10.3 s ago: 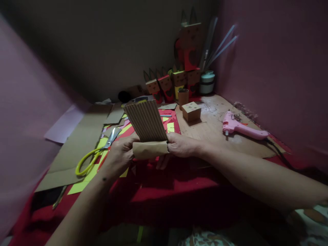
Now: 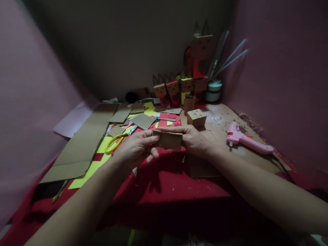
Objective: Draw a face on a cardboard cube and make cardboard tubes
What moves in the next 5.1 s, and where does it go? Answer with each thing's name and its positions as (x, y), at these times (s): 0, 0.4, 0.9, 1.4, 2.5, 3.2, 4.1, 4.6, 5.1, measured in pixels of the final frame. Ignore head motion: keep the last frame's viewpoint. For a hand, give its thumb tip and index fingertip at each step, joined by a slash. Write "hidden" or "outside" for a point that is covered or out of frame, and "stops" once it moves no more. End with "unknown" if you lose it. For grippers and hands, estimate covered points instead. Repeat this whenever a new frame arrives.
corrugated cardboard strip for a tube: (168, 139) (167, 142) (170, 143) (163, 129) (165, 124) (161, 129) (165, 126) (166, 129) (166, 129)
left hand: (161, 138)/(162, 139) (160, 132)/(165, 141) (160, 137)/(165, 139) (160, 131)/(163, 133) (167, 138)/(150, 108) (183, 138)/(173, 125) (154, 120)/(153, 120) (160, 123)/(157, 122) (160, 122)/(157, 118)
right hand: (167, 138)/(159, 130) (167, 140)/(159, 134) (169, 142)/(163, 136) (168, 131)/(171, 137) (172, 128)/(174, 125) (170, 137)/(172, 131) (172, 126)/(170, 125) (171, 127)/(167, 128) (174, 126)/(170, 127)

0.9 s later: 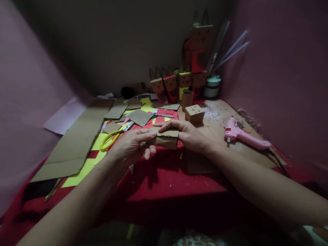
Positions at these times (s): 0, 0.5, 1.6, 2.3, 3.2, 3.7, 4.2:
corrugated cardboard strip for a tube: (167, 139) (160, 125) (162, 120) (158, 125) (162, 121) (164, 125) (164, 124)
left hand: (157, 133)/(162, 136) (157, 127)/(161, 129) (164, 134)/(147, 102) (180, 134)/(171, 121) (151, 115)/(150, 115) (157, 118)/(154, 118) (157, 118)/(154, 114)
right hand: (167, 138)/(160, 132) (165, 127)/(169, 133) (170, 124)/(172, 121) (167, 133)/(169, 127) (169, 122)/(167, 120) (169, 123)/(164, 124) (172, 121)/(167, 123)

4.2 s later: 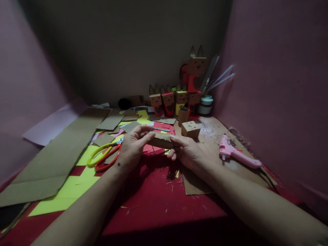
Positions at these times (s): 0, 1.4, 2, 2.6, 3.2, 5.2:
corrugated cardboard strip for a tube: (162, 140) (159, 134) (156, 140) (159, 144) (165, 138) (164, 145)
scissors with yellow and red handles: (109, 152) (109, 152) (109, 152) (109, 152) (109, 152) (88, 151)
left hand: (156, 133)/(153, 129) (156, 133)/(156, 131) (150, 133)/(150, 141) (141, 122)/(146, 126) (161, 137)/(166, 136) (90, 161)/(83, 165)
right hand: (170, 137)/(165, 139) (167, 138)/(162, 140) (174, 132)/(175, 144) (167, 141)/(170, 142) (171, 136)/(179, 139) (165, 146)/(163, 144)

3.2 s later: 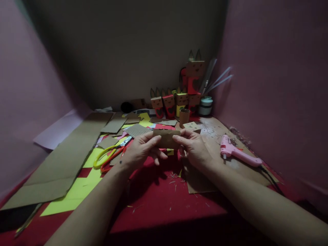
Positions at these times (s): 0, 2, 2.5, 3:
corrugated cardboard strip for a tube: (167, 139) (166, 145) stops
scissors with yellow and red handles: (114, 151) (94, 154) (111, 164) (131, 176)
left hand: (163, 138)/(168, 137) (96, 162)/(90, 167) unknown
right hand: (173, 137)/(180, 140) (167, 146)/(165, 145) (168, 147)/(165, 145) (168, 149)/(164, 146)

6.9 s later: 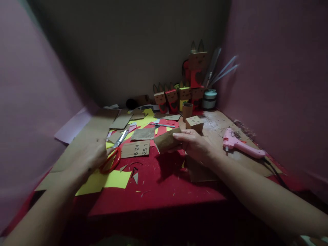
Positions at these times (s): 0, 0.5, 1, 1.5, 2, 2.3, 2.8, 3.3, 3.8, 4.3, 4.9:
corrugated cardboard strip for a tube: (168, 140) (168, 122) (164, 119) (167, 126) stops
pink hot glue gun: (239, 144) (239, 144) (234, 137) (215, 138) (186, 138) (185, 139) (186, 139) (187, 139) (189, 138) (191, 136) (194, 132)
left hand: (119, 145)/(112, 149) (171, 123)/(170, 123) (168, 126)/(169, 123) (167, 127)/(170, 124) (166, 128)/(173, 131) (167, 130)/(173, 130) (168, 131)/(174, 131) (168, 130)/(175, 130) (168, 131)/(175, 128) (168, 131)/(174, 126) (166, 129)/(171, 127)
right hand: (173, 135)/(168, 137) (201, 133)/(194, 120) (240, 146)/(234, 129) unknown

